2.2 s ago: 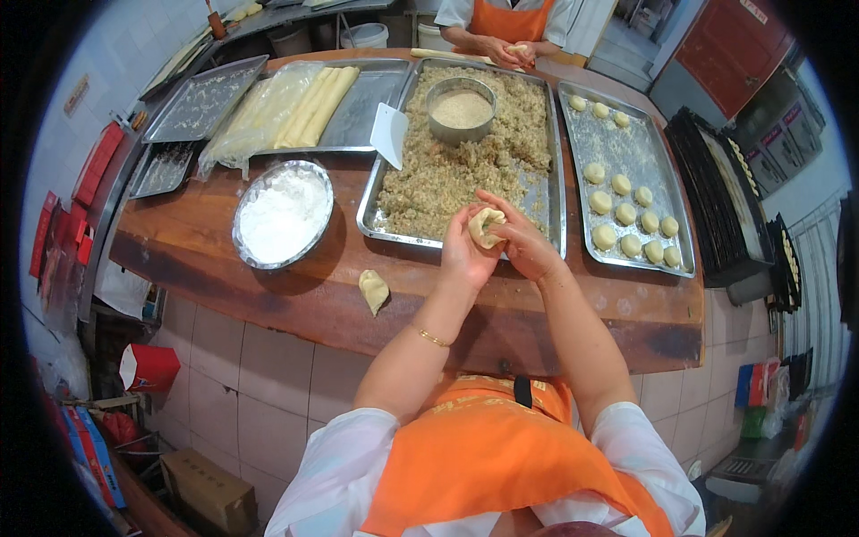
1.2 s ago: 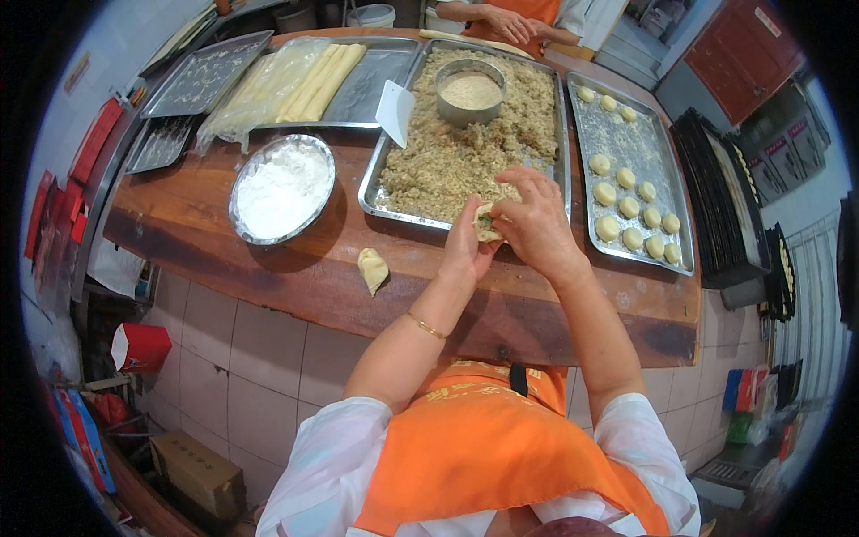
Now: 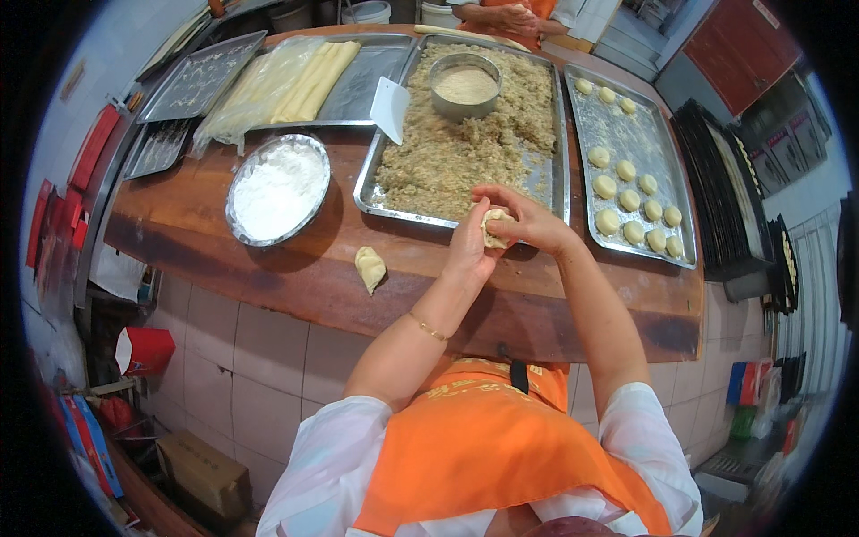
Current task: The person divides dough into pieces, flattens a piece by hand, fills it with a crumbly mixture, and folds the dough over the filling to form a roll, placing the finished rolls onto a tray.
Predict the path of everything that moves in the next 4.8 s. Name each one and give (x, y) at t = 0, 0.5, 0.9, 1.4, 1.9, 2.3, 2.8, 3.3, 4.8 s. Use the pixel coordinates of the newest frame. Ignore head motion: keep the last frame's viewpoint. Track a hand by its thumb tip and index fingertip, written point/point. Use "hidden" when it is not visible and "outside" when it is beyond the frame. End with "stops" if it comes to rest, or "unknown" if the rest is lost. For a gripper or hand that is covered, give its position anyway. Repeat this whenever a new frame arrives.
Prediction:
filled dough bun: (497, 227) (494, 228) (505, 220) (512, 224) (519, 217) (523, 221) (524, 224) (519, 228) (515, 237)
left hand: (482, 198)/(495, 197) (478, 193)/(493, 195) (487, 193)/(511, 187) (498, 200)/(518, 190) (496, 205)/(520, 206) (498, 193)/(522, 199) (500, 201)/(530, 207) (501, 208)/(524, 215) (501, 229)/(517, 218)
right hand: (492, 230)/(475, 190) (489, 262)/(484, 185) (491, 233)/(489, 190) (501, 212)/(497, 192) (503, 208)/(500, 168) (506, 210)/(493, 202) (521, 200)/(490, 199) (526, 201)/(485, 205) (536, 202)/(481, 216)

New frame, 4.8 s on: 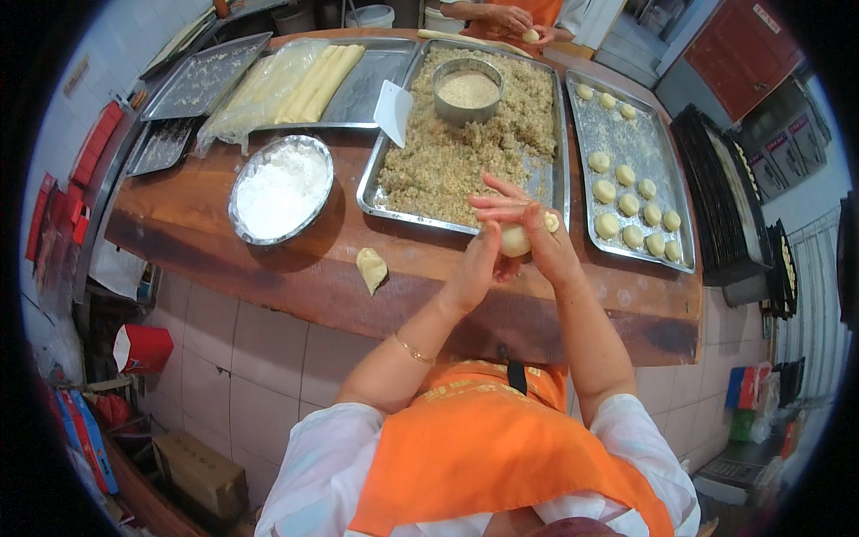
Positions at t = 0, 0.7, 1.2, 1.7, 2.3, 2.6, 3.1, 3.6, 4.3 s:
filled dough bun: (517, 239) (494, 227) (483, 233) (473, 237) (459, 284) (463, 302) hidden hidden (453, 302)
small dough scrap: hidden (527, 222) (515, 231) (512, 241) (509, 253) (507, 258) (518, 296) stops
left hand: (503, 231)/(518, 220) (470, 206)/(495, 204) (462, 210)/(493, 213) (469, 226)/(480, 205) (480, 302)/(487, 271) (470, 314)/(477, 291) (484, 261)/(471, 239) (476, 270)/(466, 239) (436, 231)/(468, 226)
right hand: (537, 204)/(483, 218) (517, 225)/(525, 217) (510, 237)/(512, 228) (505, 245)/(507, 234) (486, 287)/(481, 282) (498, 270)/(496, 265) (521, 301)/(519, 288) (522, 300)/(522, 289) (528, 307)/(527, 297)

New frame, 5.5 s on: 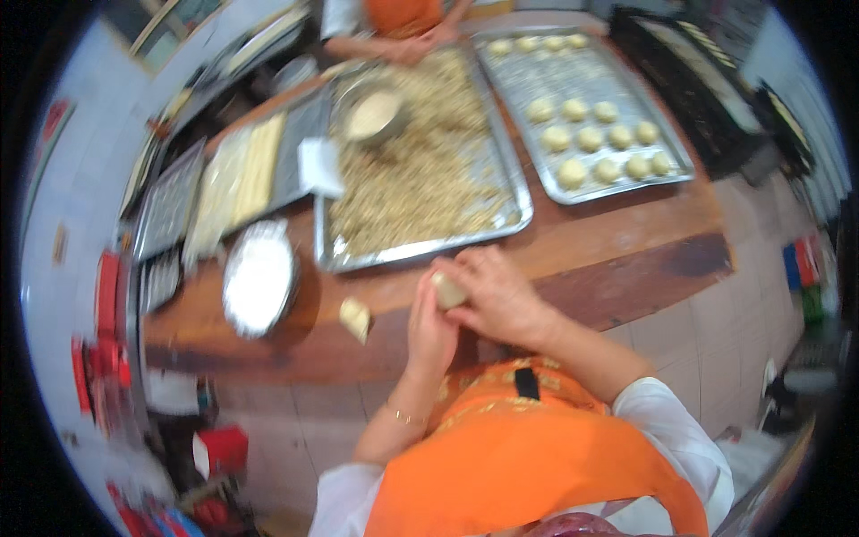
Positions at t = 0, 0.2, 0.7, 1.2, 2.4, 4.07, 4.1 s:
filled dough bun: (447, 289) (449, 260) (625, 113) (624, 109) (614, 111) stops
pale dough piece: (354, 318) (354, 318) (354, 318) (354, 318) (368, 314) (405, 343) (405, 342)
left hand: (424, 283)/(440, 265) (444, 262)/(447, 240) (449, 244)/(447, 227) (442, 243)/(448, 239) (369, 326)/(361, 300) (424, 298)/(404, 262) (424, 303)/(405, 265)
right hand: (459, 308)/(444, 260) (461, 283)/(449, 241) (616, 128)/(617, 103) (631, 119)/(622, 95) (517, 305)/(504, 290) (483, 245)/(473, 240) (482, 237)/(473, 231)

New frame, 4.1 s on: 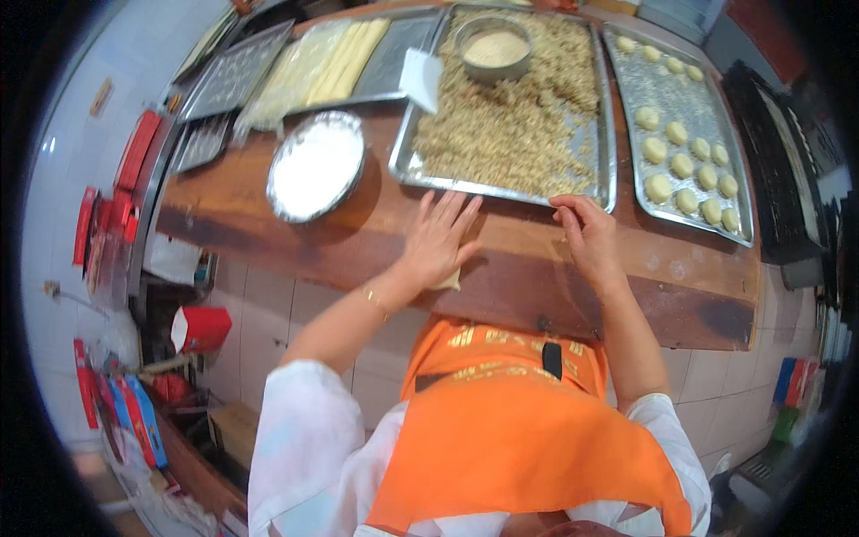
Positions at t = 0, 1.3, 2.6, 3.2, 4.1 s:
pale dough piece: (447, 279) (457, 285) (459, 282) (444, 269) (527, 173)
handful of crumbly filling: hidden (554, 134) (571, 149) (578, 129) hidden
left hand: (477, 247)/(473, 204) (482, 252)/(475, 212) (481, 250)/(473, 215) (446, 251)/(445, 240) (517, 135)/(528, 134)
right hand: (563, 208)/(557, 198) (554, 104)/(548, 125) (579, 108)/(570, 116) (594, 106)/(571, 109) (530, 160)/(526, 137)

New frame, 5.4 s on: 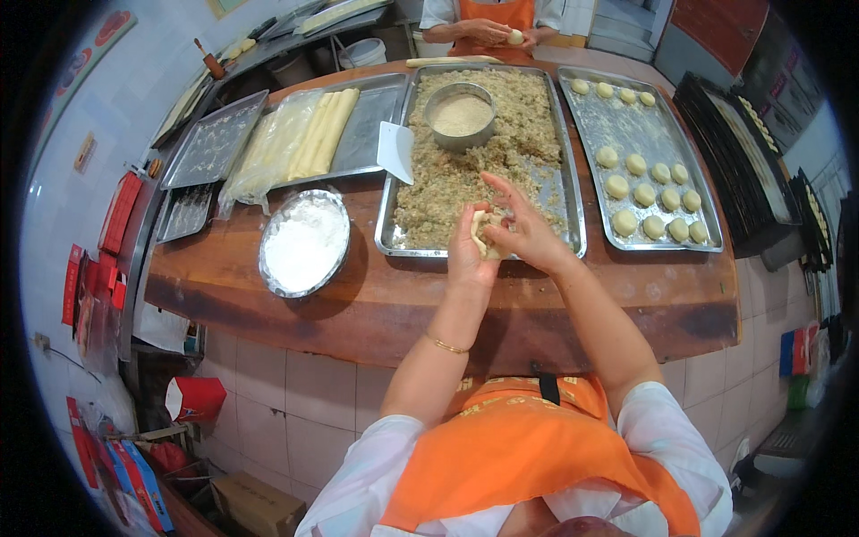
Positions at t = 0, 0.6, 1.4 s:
pale dough piece: (485, 234) (478, 244) (479, 258)
left hand: (462, 204)/(478, 204) (459, 218)/(478, 214) (467, 225)/(476, 223)
right hand: (489, 227)/(481, 196) (481, 241)/(466, 204) (480, 258)/(465, 219)

